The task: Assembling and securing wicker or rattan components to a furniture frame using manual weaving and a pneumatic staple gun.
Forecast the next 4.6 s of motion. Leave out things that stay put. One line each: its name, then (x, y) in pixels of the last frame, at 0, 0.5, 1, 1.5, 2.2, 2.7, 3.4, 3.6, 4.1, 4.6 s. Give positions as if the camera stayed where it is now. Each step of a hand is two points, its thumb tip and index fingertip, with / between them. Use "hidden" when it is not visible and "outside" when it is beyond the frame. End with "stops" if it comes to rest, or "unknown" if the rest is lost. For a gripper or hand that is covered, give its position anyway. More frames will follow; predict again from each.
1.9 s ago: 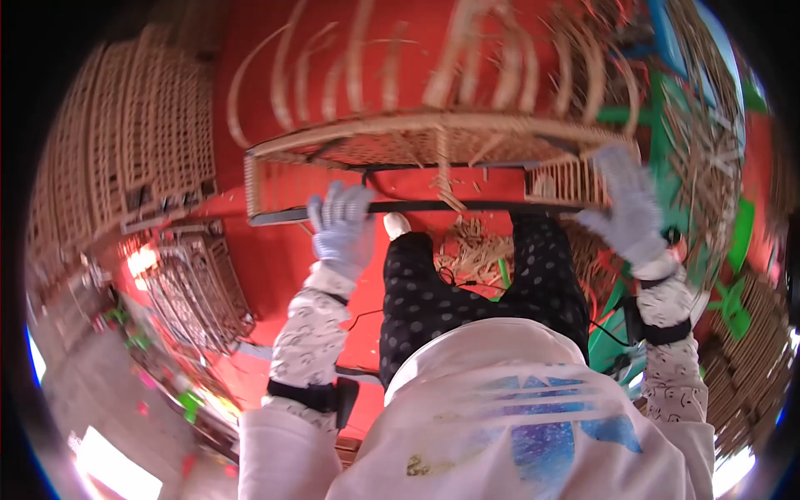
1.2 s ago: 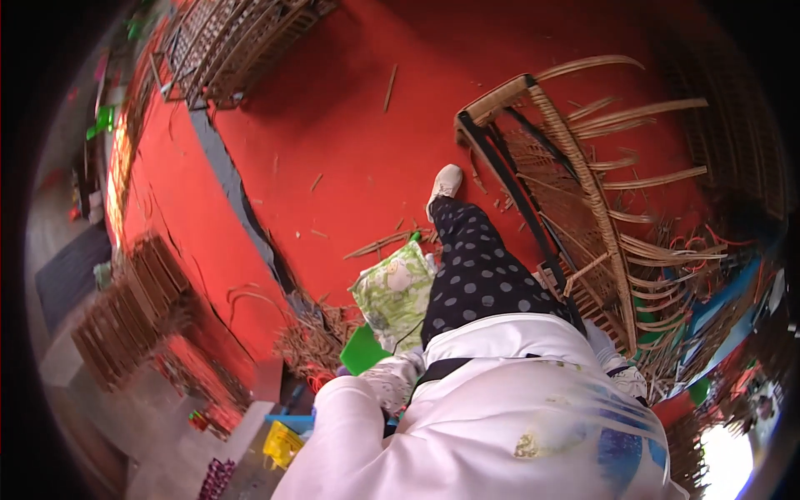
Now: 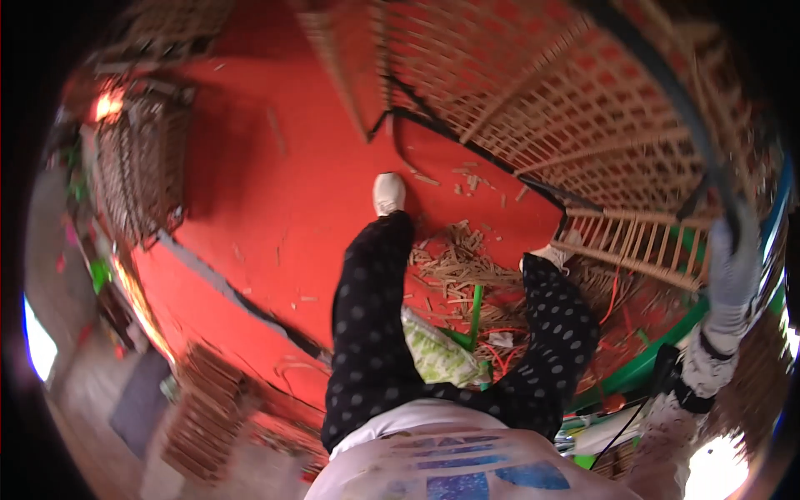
woven wicker frame with black metal bars: (550, 112) (569, 231) (516, 380) (510, 381) (517, 370) (374, 391) (480, 408) (497, 358) (501, 409) (489, 472)
left hand: (400, 204)/(400, 187) (393, 221)/(393, 205) (310, 336)/(308, 322) (356, 346)/(330, 323) (301, 345)/(282, 329) (421, 443)/(439, 456) (410, 423)/(421, 432) (529, 434)/(544, 437) (506, 362)/(468, 326) (541, 445)/(540, 426)
right hand: (721, 218)/(735, 194) (676, 281)/(694, 277) (518, 393)/(545, 393) (474, 411)/(501, 413) (434, 401)/(458, 404) (434, 419)/(449, 419) (598, 408)/(625, 375) (608, 384)/(616, 372) (589, 439)/(595, 436) (505, 471)/(505, 474)

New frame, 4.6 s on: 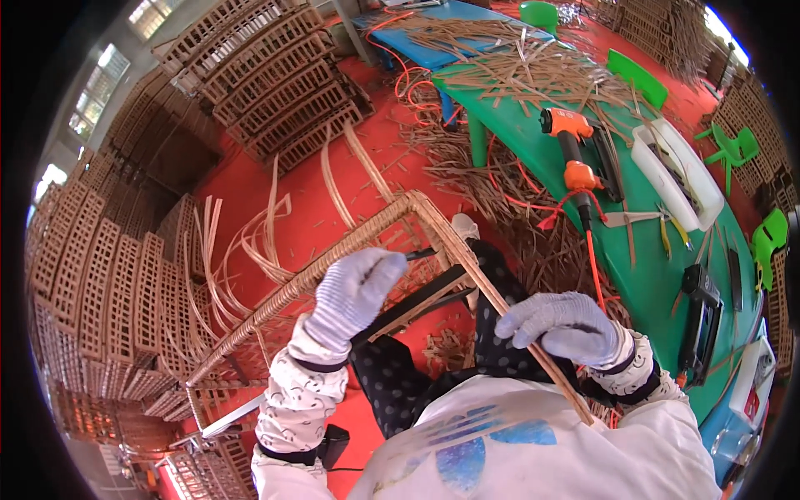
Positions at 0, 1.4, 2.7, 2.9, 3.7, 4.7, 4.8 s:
woven wicker frame with black metal bars: (328, 312) (404, 290) (333, 302) (332, 306) (336, 289) (353, 285) (351, 285)
flat pointed metal tool: (629, 217) (611, 219) (503, 251) (498, 253) (470, 230) (516, 288) (506, 305)
left hand: (401, 264)/(399, 269) (416, 240)/(417, 230) (415, 225)/(412, 209) (423, 228)/(418, 212) (452, 254)/(448, 244) (455, 274)/(446, 261) (453, 273)/(446, 259)
right hand: (543, 347)/(528, 344) (627, 212)/(635, 213) (554, 245)/(547, 233) (545, 244)/(540, 230) (495, 209)/(490, 201) (543, 316)/(530, 301) (537, 322)/(523, 301)

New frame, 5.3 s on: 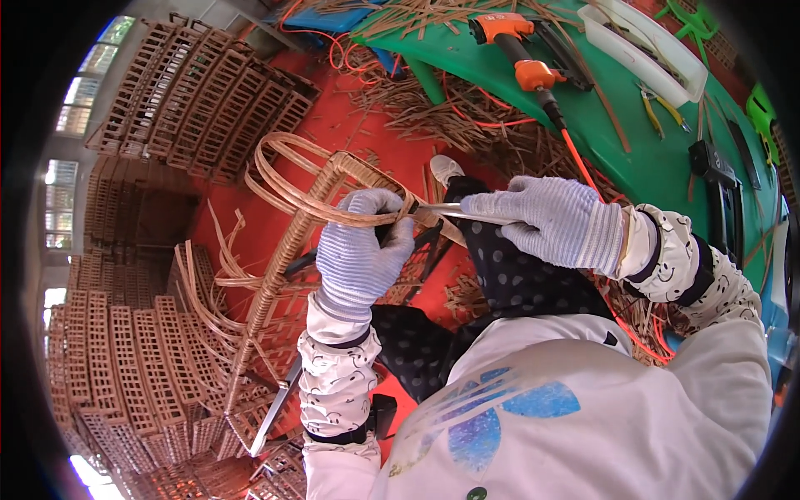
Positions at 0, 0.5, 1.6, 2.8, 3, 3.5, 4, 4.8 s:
woven wicker frame with black metal bars: (300, 281) (297, 286) (296, 288) (311, 297) (313, 286) (309, 283) (309, 287) (299, 289)
flat pointed metal tool: (456, 212) (446, 202) (435, 214) (436, 220) (438, 218) (438, 217) (445, 205) (460, 214)
left hand: (404, 222)/(391, 206) (408, 221)/(395, 203) (403, 216)/(396, 214) (411, 219)/(403, 227) (408, 219)/(402, 221) (414, 223)/(414, 213) (414, 211)/(412, 202) (399, 201)/(392, 205)
right hand: (512, 227)/(470, 203) (498, 186)/(469, 190) (511, 228)/(457, 208) (491, 236)/(468, 224) (494, 239)/(467, 226) (509, 238)/(474, 223) (514, 220)/(505, 207) (532, 219)/(489, 209)

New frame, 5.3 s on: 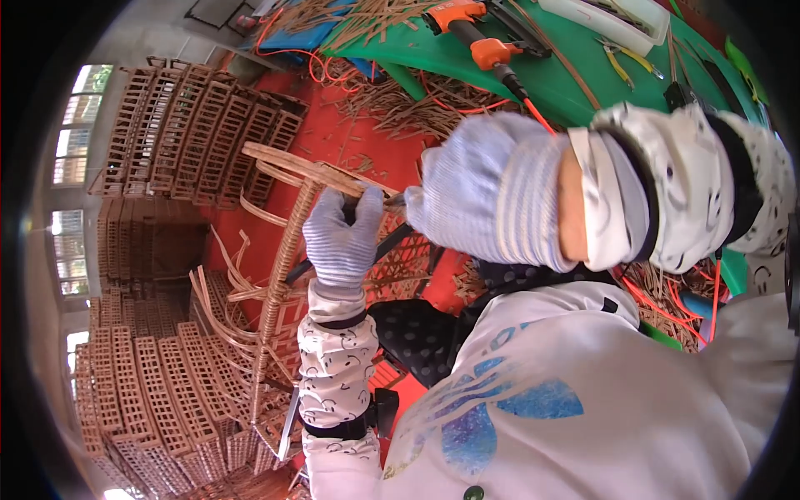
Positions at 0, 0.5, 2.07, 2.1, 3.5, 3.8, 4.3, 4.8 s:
woven wicker frame with black metal bars: (290, 287) (288, 297) (289, 294) (289, 294) (269, 263) (270, 270) stops
orange pneumatic staple gun: (478, 32) (478, 32) (478, 32) (478, 32) (465, 20) (435, 25) (411, 218) (400, 219)
flat pointed metal tool: (396, 200) (384, 214) (410, 204) (410, 204) hidden hidden (559, 77) (559, 77)
left hand: (371, 190)/(367, 197) (374, 194)/(370, 191) (367, 205)/(358, 207) (365, 204)/(357, 206) (334, 196)/(322, 200) (335, 183)/(322, 185) (335, 193)/(323, 188) (340, 196)/(319, 186)
right hand: (457, 212)/(446, 198) (446, 187)/(418, 179) (494, 224)/(447, 204) (493, 225)/(447, 204) (463, 32)/(470, 1) (479, 68)/(472, 51) (445, 230)/(419, 200) (434, 232)/(409, 203)

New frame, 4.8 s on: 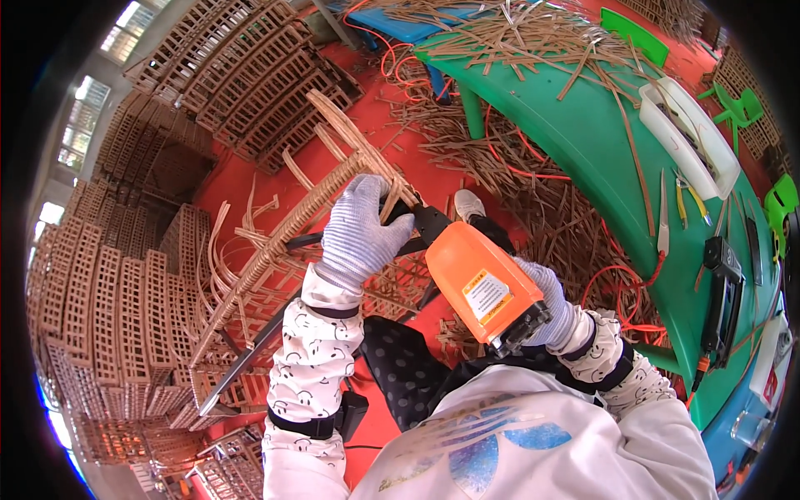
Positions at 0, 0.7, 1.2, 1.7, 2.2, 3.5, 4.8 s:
woven wicker frame with black metal bars: (294, 269) (296, 267) (298, 270) (309, 279) (316, 272) (339, 278) (410, 279)
orange pneumatic staple gun: (485, 285) (485, 287) (488, 281) (588, 135) (609, 143) stops
left hand: (406, 218)/(387, 196) (414, 221)/(387, 201) (417, 221)/(388, 201) (432, 231)/(400, 215) (447, 252)/(418, 231) (482, 288)/(487, 289) (411, 233)/(406, 238)
right hand: (495, 301)/(478, 260) (488, 327)/(474, 261) (505, 292)/(483, 272) (597, 165)/(610, 125) (470, 231)/(430, 180) (461, 261)/(458, 227) (663, 215)/(685, 199)

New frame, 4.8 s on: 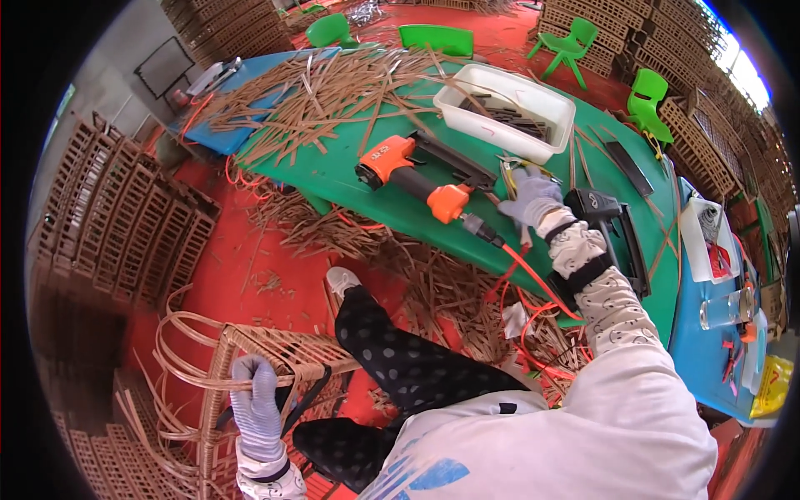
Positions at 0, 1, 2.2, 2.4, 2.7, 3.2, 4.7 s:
woven wicker frame with black metal bars: (281, 400) (229, 435) (241, 449) (239, 448) (239, 454) (241, 435) (265, 382)
yellow-handled pliers: (515, 172) (369, 361) (395, 308) (506, 207) (516, 208) stops
left hand: (263, 367)/(265, 369) (282, 371)/(286, 377) (301, 382)/(305, 385) (306, 381)/(306, 387) (307, 380)/(302, 386) (195, 352)/(199, 351) (276, 383)/(268, 392)
right hand: (505, 206)/(524, 176) (392, 382)/(386, 341) (401, 336)/(431, 300) (495, 225)/(521, 193) (437, 243)/(437, 213) (323, 392)/(294, 353) (475, 90)/(477, 88)

